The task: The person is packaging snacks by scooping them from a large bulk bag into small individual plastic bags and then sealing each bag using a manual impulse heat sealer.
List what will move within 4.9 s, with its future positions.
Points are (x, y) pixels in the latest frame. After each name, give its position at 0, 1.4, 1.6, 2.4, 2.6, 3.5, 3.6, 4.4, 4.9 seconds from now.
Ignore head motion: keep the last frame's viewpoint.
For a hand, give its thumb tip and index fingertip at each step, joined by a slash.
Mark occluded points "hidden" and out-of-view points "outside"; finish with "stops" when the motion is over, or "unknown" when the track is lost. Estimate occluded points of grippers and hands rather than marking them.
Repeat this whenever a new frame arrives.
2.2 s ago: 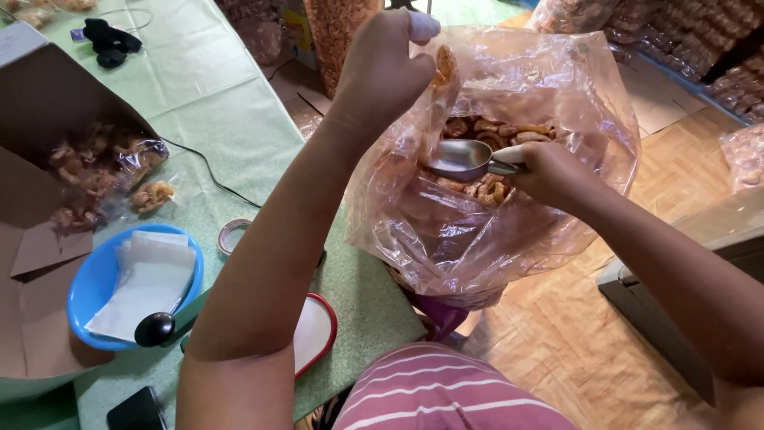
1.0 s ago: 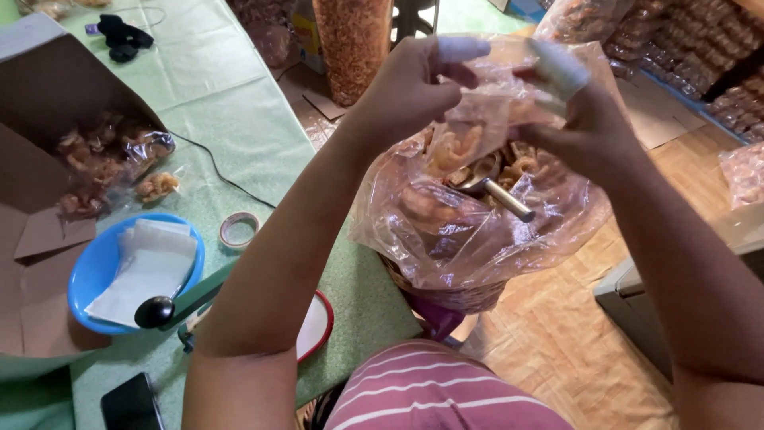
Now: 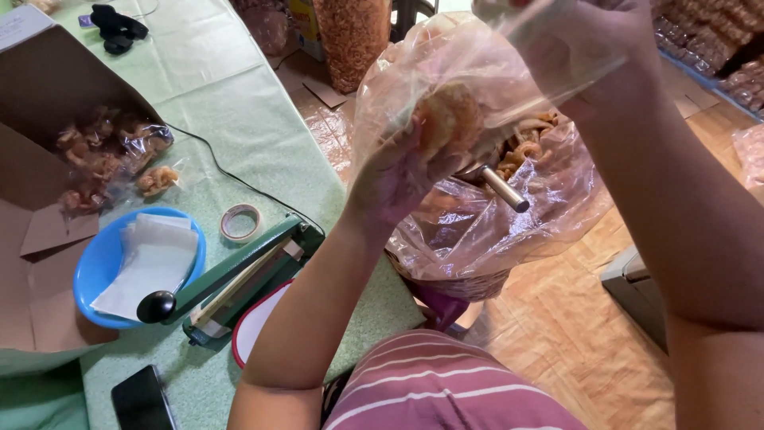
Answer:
small clear plastic snack bag: (460, 107) (413, 145) (405, 146) (432, 139) (442, 142) (398, 93) (401, 94) (411, 115) (448, 147)
long pork rind strip: hidden hidden hidden hidden hidden hidden hidden (552, 90) (586, 110)
curled pork rind chunk: hidden hidden (529, 147) (543, 97) (537, 110) hidden hidden hidden hidden
left hand: (423, 123)/(444, 100) (390, 150)/(396, 125) (384, 156)/(388, 129) (410, 150)/(412, 123) (420, 152)/(423, 128) (352, 128)/(368, 116) (357, 129)/(374, 112) (374, 148)/(381, 128) (408, 165)/(415, 142)

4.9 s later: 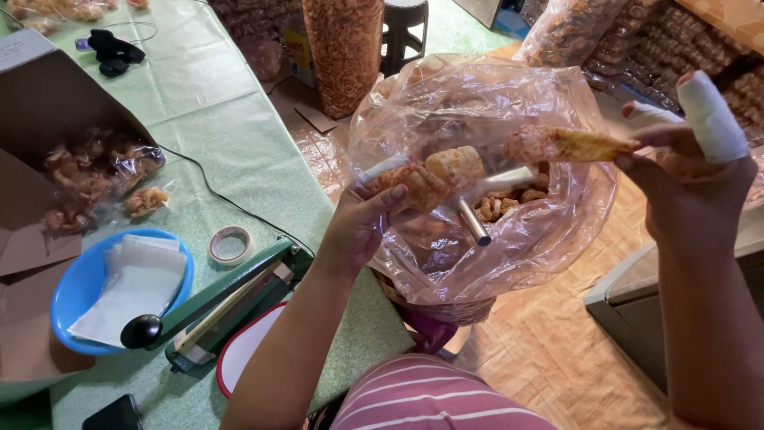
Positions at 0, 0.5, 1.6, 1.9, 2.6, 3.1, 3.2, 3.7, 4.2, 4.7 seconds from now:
small clear plastic snack bag: (442, 177) (446, 181) (469, 188) (467, 188) (465, 196) (464, 195) (466, 195) (476, 182) (484, 178) (458, 188)
long pork rind strip: (567, 146) (577, 156) (547, 170) (513, 176) (498, 193) (515, 174) (513, 172) (498, 162) hidden hidden
left hand: (404, 193)/(410, 171) (411, 193)/(417, 174) (434, 208)/(432, 175) (439, 205)/(439, 180) (433, 209)/(440, 184) (419, 199)/(433, 182) (422, 200)/(437, 184) (434, 204)/(447, 172) (441, 203)/(443, 162) (440, 215)/(442, 158)
right hand: (622, 149)/(683, 85) (631, 163)/(706, 99) (590, 180)/(614, 123) (548, 188)/(566, 129) (548, 207)/(565, 136) (585, 211)/(638, 192) (585, 206)/(627, 210) (550, 178)/(580, 129) (550, 165)/(564, 114) (519, 189)/(517, 140)

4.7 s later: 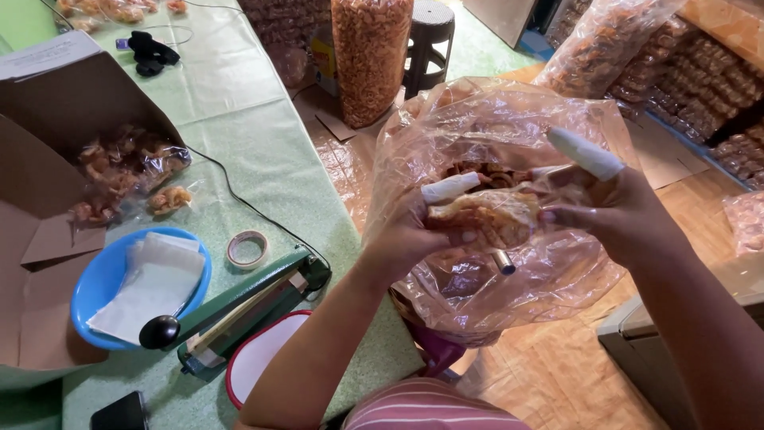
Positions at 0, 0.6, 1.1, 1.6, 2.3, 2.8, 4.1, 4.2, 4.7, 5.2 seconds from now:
small clear plastic snack bag: (489, 213) (493, 234) (489, 205) (457, 187) (466, 187) (497, 195) (244, 334) (238, 341) (242, 354) (233, 364)
left hand: (471, 240)/(476, 182) (429, 214)/(486, 208) (480, 241)/(492, 208) (460, 209)/(463, 180) (464, 234)/(464, 200) (485, 245)/(466, 206) (267, 363)/(240, 304) (264, 368)/(234, 306) (246, 333)/(231, 312) (226, 344)/(225, 335)
right hand: (552, 218)/(551, 168) (554, 213)/(540, 150) (572, 146)/(548, 139) (555, 174)/(539, 142) (568, 164)/(566, 123) (551, 161)/(556, 115) (266, 345)/(270, 302) (267, 346)/(267, 308) (248, 335)/(246, 307) (252, 337)/(247, 327)

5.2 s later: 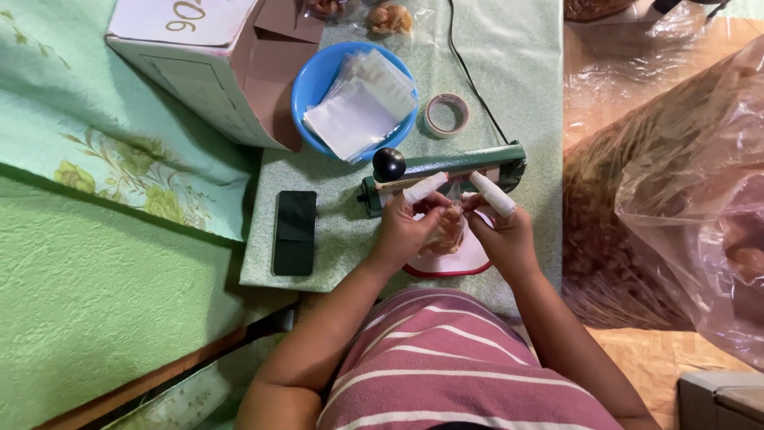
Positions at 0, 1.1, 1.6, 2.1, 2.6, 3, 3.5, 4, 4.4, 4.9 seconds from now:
small clear plastic snack bag: (443, 231) (404, 230) (400, 215) (453, 214) (453, 213) (450, 212) stops
green impulse heat sealer: (442, 177) (442, 177) (442, 177) (442, 177) (440, 171) (440, 156) (441, 147) (442, 155) (441, 173) (440, 175)
left hand: (448, 211)/(453, 202) (360, 216)/(343, 194) (348, 203)/(332, 182) (408, 173)/(418, 160) (407, 168)/(408, 151) (413, 122)/(397, 147) (404, 106)/(397, 146) (406, 112)/(397, 147) (427, 115)/(403, 141) (417, 224)/(412, 224)
right hand: (464, 215)/(467, 205) (402, 201)/(410, 197) (389, 165)/(375, 154) (440, 160)/(443, 156) (435, 150)/(445, 152) (429, 147)/(442, 153) (432, 146)/(442, 152) (431, 138)/(445, 143) (490, 137)/(491, 124) (462, 207)/(473, 197)

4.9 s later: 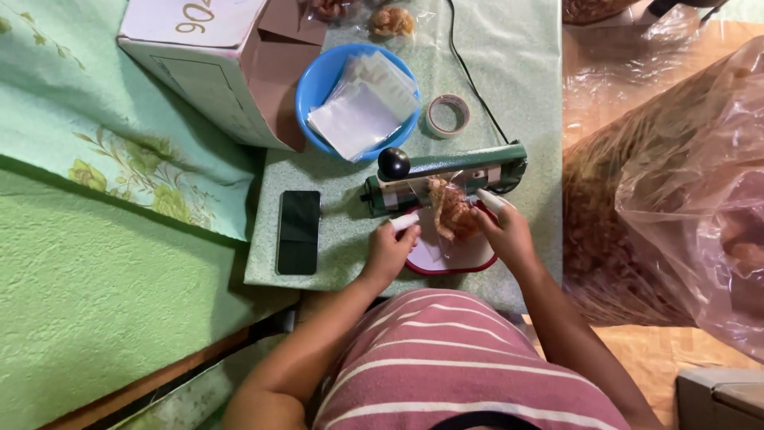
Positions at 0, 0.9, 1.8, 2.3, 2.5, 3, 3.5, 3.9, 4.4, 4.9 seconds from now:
small clear plastic snack bag: (452, 209) (465, 214) (395, 2) (354, 38) stops
small clear plastic snack bag: hidden hidden hidden (358, 112) (353, 118) (360, 104) (426, 60) (493, 123) (521, 208) (540, 221)
left hand: (421, 226)/(415, 227) (477, 252)/(466, 214) (384, 7)/(400, 19) (343, 142)/(345, 143) (329, 144)/(332, 149) (344, 103)/(328, 104) (416, 50)/(416, 26) (521, 119)/(529, 83) (542, 184)/(539, 176) (542, 219)/(559, 200)
right hand: (465, 209)/(475, 200) (480, 251)/(501, 211) (519, 232)/(520, 207) (523, 237)/(525, 213) (515, 236)/(516, 214) (508, 239)/(506, 221) outside outside outside outside

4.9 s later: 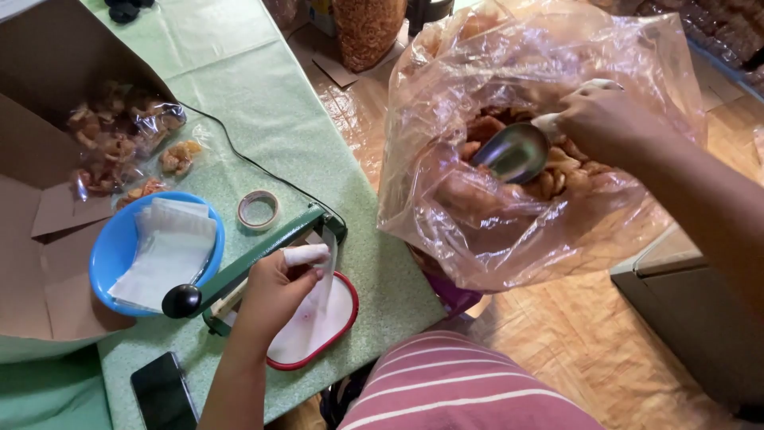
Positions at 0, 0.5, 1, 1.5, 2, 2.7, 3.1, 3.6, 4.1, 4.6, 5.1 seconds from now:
metal scoop: (517, 152) (505, 162) (513, 140) (574, 118) (689, 93) (637, 125) (657, 101) (565, 148) (544, 159) stops
small clear plastic snack bag: (320, 275) (309, 251) (352, 160) (509, 101) (577, 97) (577, 130) (564, 124) (530, 117) (569, 97) (554, 97) (491, 78)
left hand: (320, 272)/(327, 248) (308, 264)/(316, 246) (343, 167)/(336, 104) (498, 77)/outside (551, 95)/(583, 37) (545, 114)/(576, 96) (556, 103)/(565, 102) (552, 43)/outside outside (554, 30)/(542, 6) (442, 101)/(488, 89)
right hand: (568, 134)/(556, 132) (542, 164)/(544, 161) (557, 158)/(546, 144) (618, 157)/(617, 137) outside (712, 137)/(732, 132) outside (626, 159)/(622, 159) (627, 55)/(647, 6) outside/(651, 0) outside

